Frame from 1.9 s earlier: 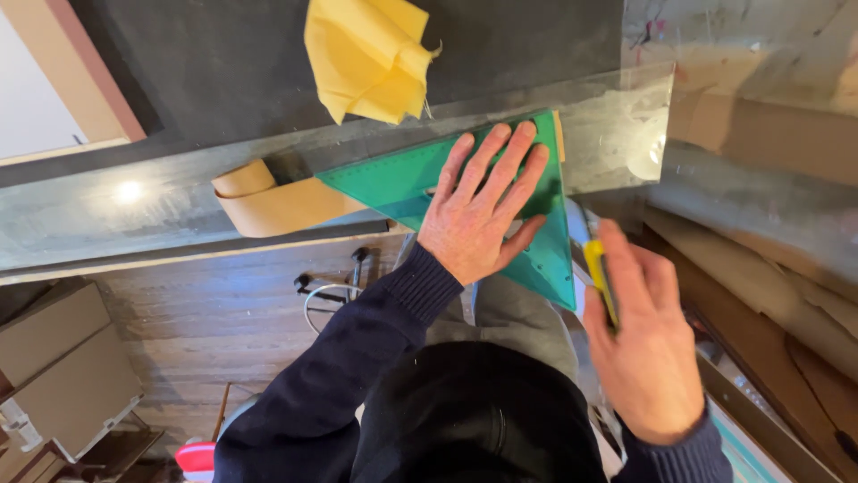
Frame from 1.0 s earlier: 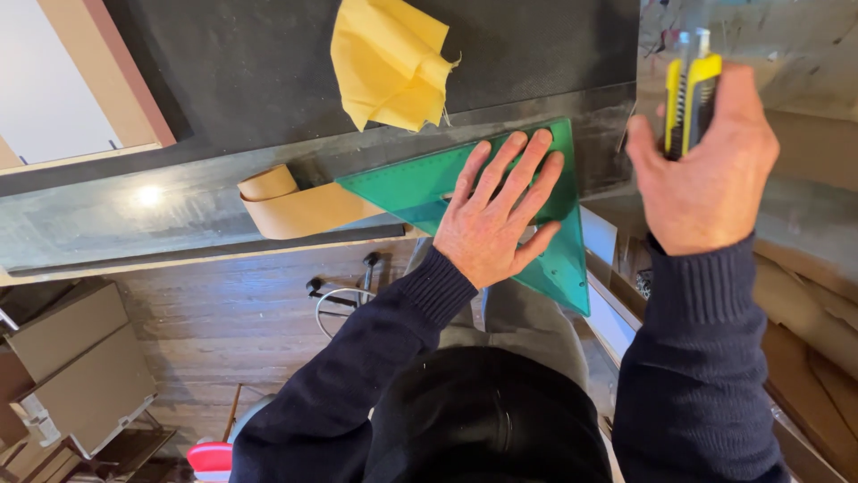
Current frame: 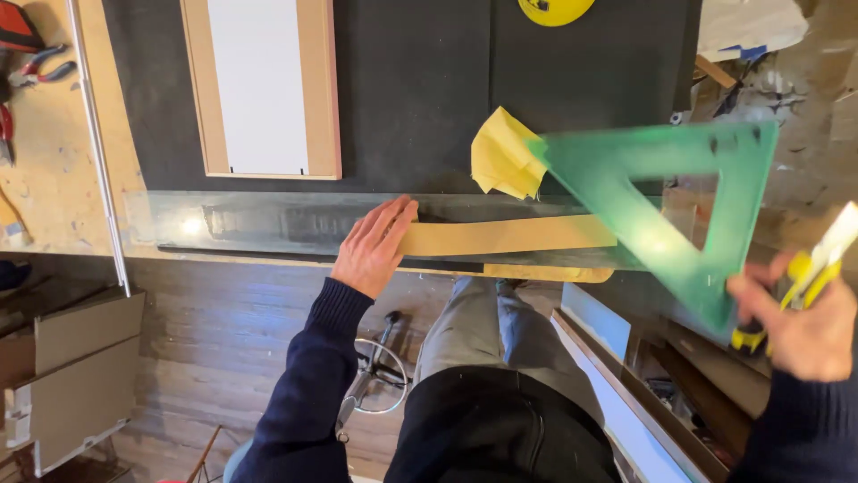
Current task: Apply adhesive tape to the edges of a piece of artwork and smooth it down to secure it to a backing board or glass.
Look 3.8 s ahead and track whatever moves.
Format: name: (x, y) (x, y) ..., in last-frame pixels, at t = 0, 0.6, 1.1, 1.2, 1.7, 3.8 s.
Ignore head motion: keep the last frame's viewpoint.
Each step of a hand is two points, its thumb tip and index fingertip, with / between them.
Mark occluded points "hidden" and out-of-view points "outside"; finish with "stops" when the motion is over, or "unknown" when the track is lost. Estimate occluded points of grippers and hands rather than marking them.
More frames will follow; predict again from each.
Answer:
green triangular set square: (684, 201) (593, 96) (574, 91) (574, 91) (574, 91) hidden
yellow and black utility knife: (800, 279) (670, 131) (583, 95) (583, 95) (583, 95) hidden
curled brown paper tape strip: (489, 237) (466, 245) (349, 301) (367, 309) (397, 312) (299, 170)
left hand: (399, 251)/(410, 201) (395, 274)/(399, 213) (346, 329)/(352, 264) (350, 334)/(355, 276) (375, 360)/(350, 302) (235, 186)/(221, 167)
right hand: (733, 287)/(763, 282) (637, 143)/(670, 125) (619, 168)/(614, 158) (588, 238)/(581, 223) (397, 363)/(398, 318) unknown

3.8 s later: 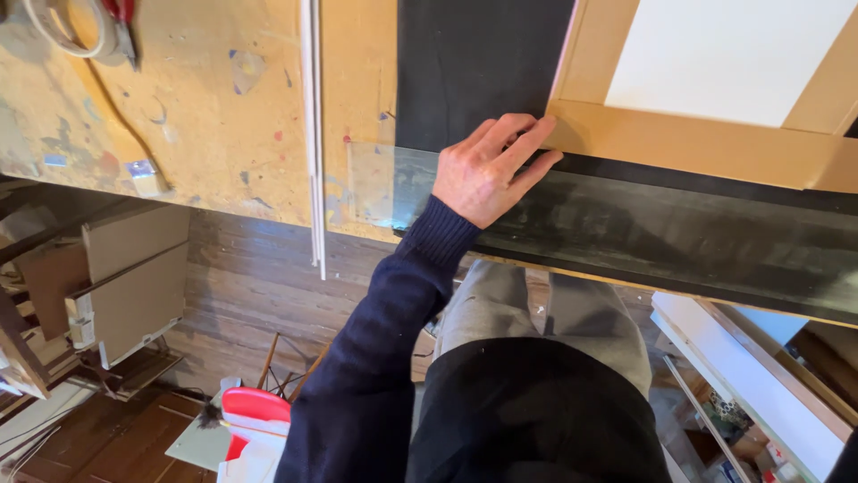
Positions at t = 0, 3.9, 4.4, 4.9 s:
curled brown paper tape strip: (711, 148) (684, 163) (685, 167) (721, 181)
left hand: (550, 152)/(545, 117) (536, 174)/(554, 139) (537, 166)/(553, 141) (536, 167)/(552, 148)

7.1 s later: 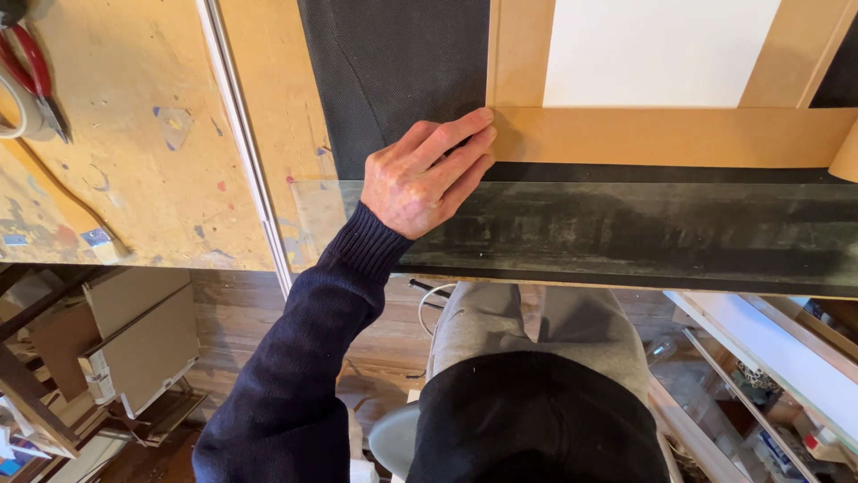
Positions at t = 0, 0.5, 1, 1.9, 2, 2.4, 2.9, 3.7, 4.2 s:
curled brown paper tape strip: (684, 137) (681, 142) (691, 140) (684, 141) (682, 139) (659, 147) (649, 143) (654, 148) (644, 149)
left hand: (480, 153)/(489, 129) (486, 157)/(486, 135) (482, 156)/(483, 136) (474, 155)/(475, 136) (474, 154)/(472, 136) (471, 158)/(472, 139) stops

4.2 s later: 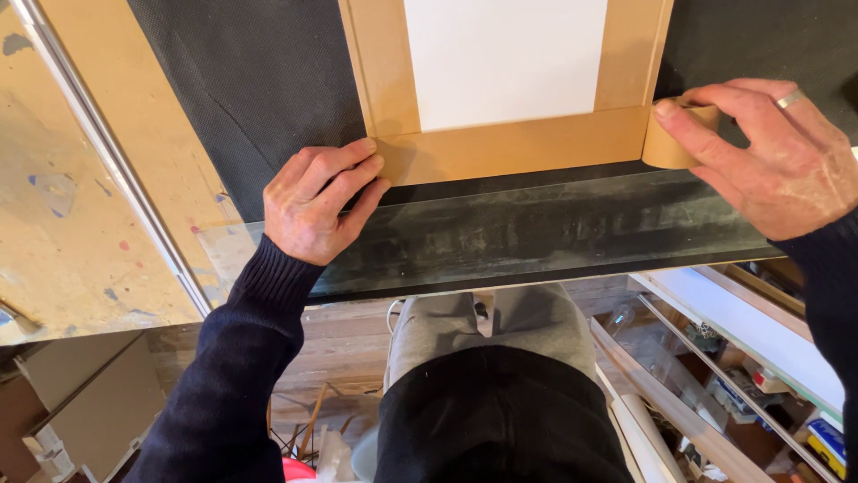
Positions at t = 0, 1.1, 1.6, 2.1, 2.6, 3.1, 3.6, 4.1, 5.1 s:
curled brown paper tape strip: (543, 144) (704, 125) (708, 123) (722, 183) (710, 259) (823, 172) (837, 105) outside outside
left hand: (382, 180)/(375, 161) (647, 177)/(684, 91) (606, 194)/(628, 128) (669, 288)/(629, 224) (706, 415)/(702, 369) (856, 128)/outside (847, 47)/(834, 4) outside outside
right hand: (702, 167)/(663, 109) (717, 154)/(755, 80) (771, 127)/(848, 32) (810, 77)/outside (709, 234)/(722, 183) (835, 138)/(852, 73) outside outside outside

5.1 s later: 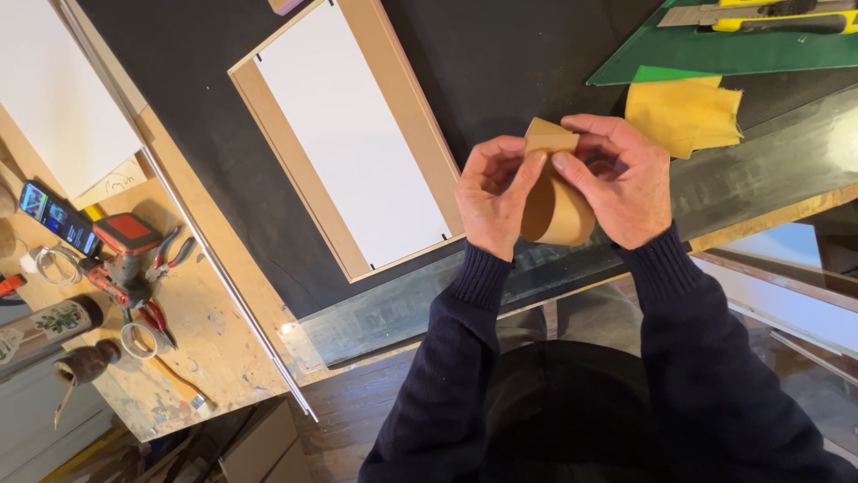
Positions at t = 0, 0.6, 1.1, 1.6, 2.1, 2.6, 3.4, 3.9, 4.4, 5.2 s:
yellow and black utility knife: (764, 16) (764, 16) (764, 16) (764, 16) (764, 16) (764, 16) (764, 16) (732, 29) (797, 15) (672, 177)
curled brown paper tape strip: (555, 188) (555, 187) (550, 185) (558, 191) (544, 166) (548, 193) (542, 193) (541, 206) (527, 208) (529, 226)
left hand: (541, 159)/(527, 144) (543, 152)/(536, 142) (548, 172)/(545, 161) (543, 168)/(537, 161) (537, 170)/(529, 167) (545, 170)/(541, 166) (538, 183)/(532, 178) (521, 194)/(509, 180) (513, 195)/(514, 179) (523, 212)/(523, 188)
right hand: (560, 158)/(570, 126) (565, 160)/(571, 138) (568, 166)/(580, 158) (570, 168)/(572, 155) (566, 177)/(565, 162) (568, 175)/(567, 163) (556, 181)/(567, 173) (753, 52)/(765, 2) (792, 67)/(830, 17) (653, 214)/(639, 167)

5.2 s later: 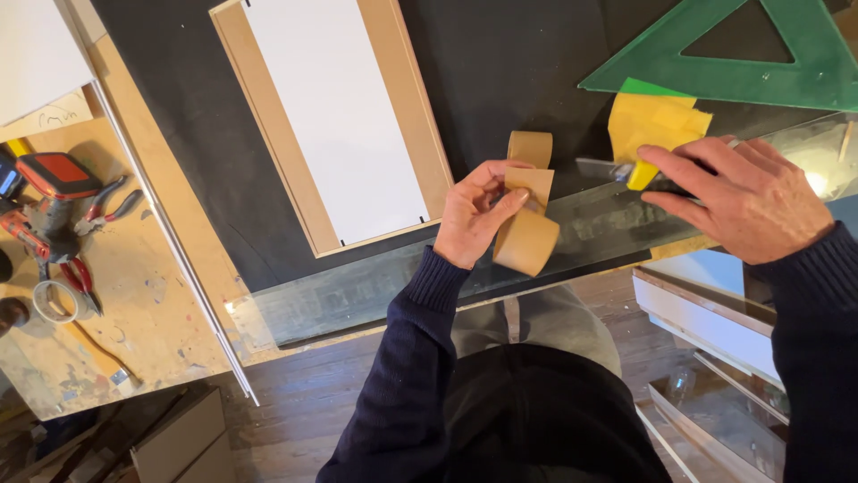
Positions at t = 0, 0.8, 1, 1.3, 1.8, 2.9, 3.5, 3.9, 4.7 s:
yellow and black utility knife: (664, 174) (633, 173) (629, 174) (628, 166) (630, 168) (633, 169) (620, 167) (646, 128) (511, 71)
curled brown paper tape strip: (528, 208) (534, 201) (537, 198) (535, 196) (538, 201) (536, 206) (537, 209) (534, 212) (453, 263)
left hand: (523, 193)/(526, 169) (533, 196)/(533, 166) (535, 193)/(535, 166) (535, 191)/(535, 163) (531, 198)/(537, 163) (533, 203)/(533, 168) (538, 206)/(538, 169) (524, 205)/(533, 166) (468, 259)/(429, 203)
right hand: (655, 201)/(647, 152) (609, 200)/(597, 154) (606, 198)/(602, 152) (607, 193)/(601, 150) (614, 195)/(605, 150) (614, 199)/(605, 156) (602, 194)/(591, 153) (636, 154)/(646, 104) (516, 105)/(521, 80)

